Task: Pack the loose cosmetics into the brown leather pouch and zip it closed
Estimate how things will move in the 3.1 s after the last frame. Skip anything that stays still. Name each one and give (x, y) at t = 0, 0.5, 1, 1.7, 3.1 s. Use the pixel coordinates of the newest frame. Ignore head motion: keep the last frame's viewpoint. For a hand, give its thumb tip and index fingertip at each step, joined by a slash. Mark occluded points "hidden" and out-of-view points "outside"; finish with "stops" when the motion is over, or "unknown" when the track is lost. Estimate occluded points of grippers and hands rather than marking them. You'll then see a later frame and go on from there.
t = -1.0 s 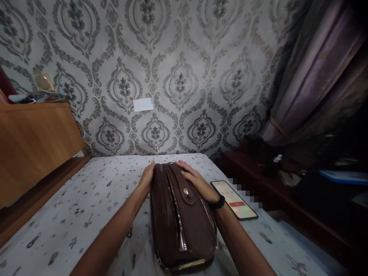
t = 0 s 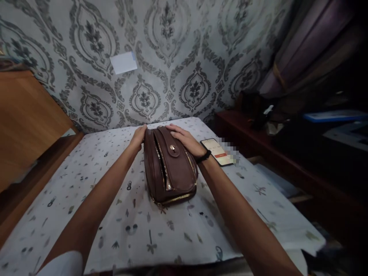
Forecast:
left hand: (148, 123)/(150, 126) (178, 184)/(176, 159) (175, 180)/(177, 161) (169, 180)/(178, 175) (169, 177)/(176, 173)
right hand: (169, 133)/(163, 126) (173, 133)/(165, 127) (188, 155)/(176, 137) (189, 186)/(184, 152) (167, 135)/(167, 124)

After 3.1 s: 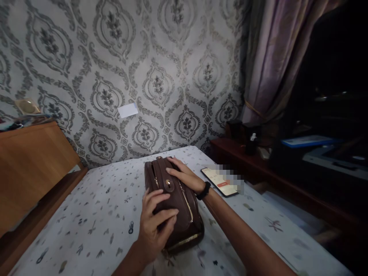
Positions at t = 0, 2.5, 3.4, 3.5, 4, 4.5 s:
right hand: (164, 168)/(165, 157) (160, 169)/(159, 162) (165, 168)/(162, 161) (168, 169)/(165, 161) (177, 175)/(171, 164) (175, 175)/(169, 166)

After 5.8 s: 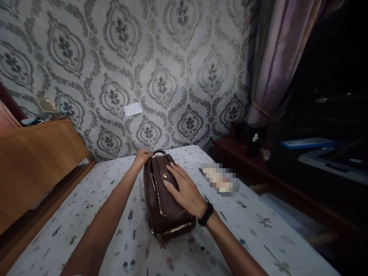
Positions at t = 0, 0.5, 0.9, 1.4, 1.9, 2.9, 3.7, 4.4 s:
right hand: (164, 181)/(164, 167) (164, 181)/(165, 167) (164, 181)/(165, 167) (166, 187)/(167, 170) (166, 186)/(166, 170) (166, 188)/(165, 171) (164, 189)/(163, 172) (167, 162)/(165, 157)

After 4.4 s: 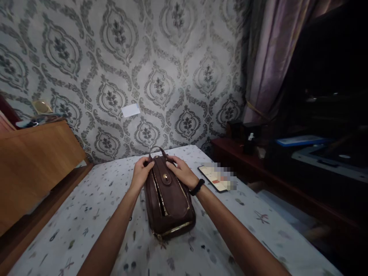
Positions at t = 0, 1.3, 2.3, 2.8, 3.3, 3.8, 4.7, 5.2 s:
left hand: (154, 162)/(152, 163) (151, 160)/(149, 165) (167, 157)/(166, 157) (167, 157)/(165, 159) (170, 163)/(169, 166) (169, 168)/(166, 165) (177, 184)/(166, 168) (174, 177)/(170, 167)
right hand: (166, 162)/(164, 157) (156, 202)/(164, 173) (164, 206)/(165, 183) (162, 206)/(165, 183) (162, 205)/(165, 184) (186, 203)/(174, 192) (187, 190)/(183, 178) (170, 203)/(166, 183)

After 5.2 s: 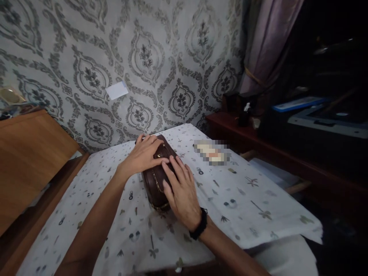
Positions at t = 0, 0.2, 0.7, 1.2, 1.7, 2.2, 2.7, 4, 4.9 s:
left hand: (168, 156)/(164, 146) (153, 149)/(155, 141) (144, 145)/(144, 139) (164, 191)/(150, 165) (161, 180)/(148, 164) (162, 180)/(150, 164) (161, 180)/(151, 166) (152, 185)/(148, 169) (141, 143)/(140, 147)
right hand: (166, 180)/(161, 162) (164, 181)/(159, 166) (161, 181)/(156, 164) (167, 182)/(159, 165) (168, 183)/(158, 168) (172, 180)/(159, 172) (170, 171)/(160, 163) (158, 176)/(153, 160) (160, 177)/(151, 169)

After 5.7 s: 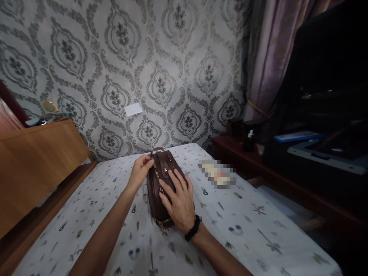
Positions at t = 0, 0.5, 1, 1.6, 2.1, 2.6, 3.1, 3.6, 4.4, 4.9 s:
left hand: (153, 160)/(152, 161) (171, 157)/(171, 159) (171, 156)/(169, 160) (175, 168)/(172, 166) (177, 179)/(170, 167) (176, 180)/(170, 167) (176, 191)/(172, 170) (172, 191)/(172, 170) (169, 168)/(172, 167) (171, 163)/(171, 167)
right hand: (163, 191)/(158, 181) (168, 196)/(162, 184) (167, 199)/(163, 186) (165, 204)/(169, 183) (181, 193)/(181, 174) (183, 188)/(180, 173) (184, 189)/(182, 171) (183, 190)/(183, 171) (171, 197)/(171, 178) (171, 198)/(169, 182)

